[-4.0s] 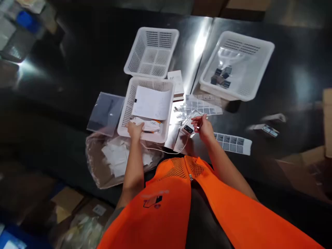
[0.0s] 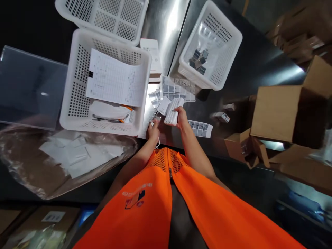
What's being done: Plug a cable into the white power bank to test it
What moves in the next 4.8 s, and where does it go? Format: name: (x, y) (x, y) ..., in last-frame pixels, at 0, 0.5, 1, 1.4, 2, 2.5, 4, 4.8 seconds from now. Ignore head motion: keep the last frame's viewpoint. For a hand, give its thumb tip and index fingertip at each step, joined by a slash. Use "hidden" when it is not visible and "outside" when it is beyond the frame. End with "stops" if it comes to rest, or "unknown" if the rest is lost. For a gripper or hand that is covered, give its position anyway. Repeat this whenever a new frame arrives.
white power bank: hidden (182, 112) (194, 126) (204, 137) (207, 138) hidden (230, 153) (243, 166)
white charging cable: (157, 140) (158, 143) (158, 146) (175, 168) (165, 174) (153, 173) (182, 179) (185, 183)

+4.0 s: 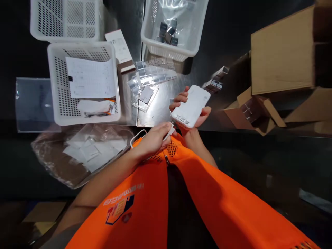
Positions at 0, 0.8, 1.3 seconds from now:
white power bank: (190, 107) (198, 113) (199, 108)
left hand: (173, 123)/(174, 134) (177, 130)/(176, 141) (179, 130)/(174, 138)
right hand: (202, 107)/(196, 89) (209, 119)/(200, 94) (213, 106)/(198, 91)

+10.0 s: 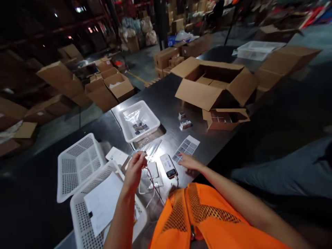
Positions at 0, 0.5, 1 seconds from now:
left hand: (145, 155)/(145, 157) (129, 165)/(131, 167) (131, 168)/(136, 172)
right hand: (179, 164)/(178, 156) (164, 167)/(167, 151) (165, 151)/(163, 144)

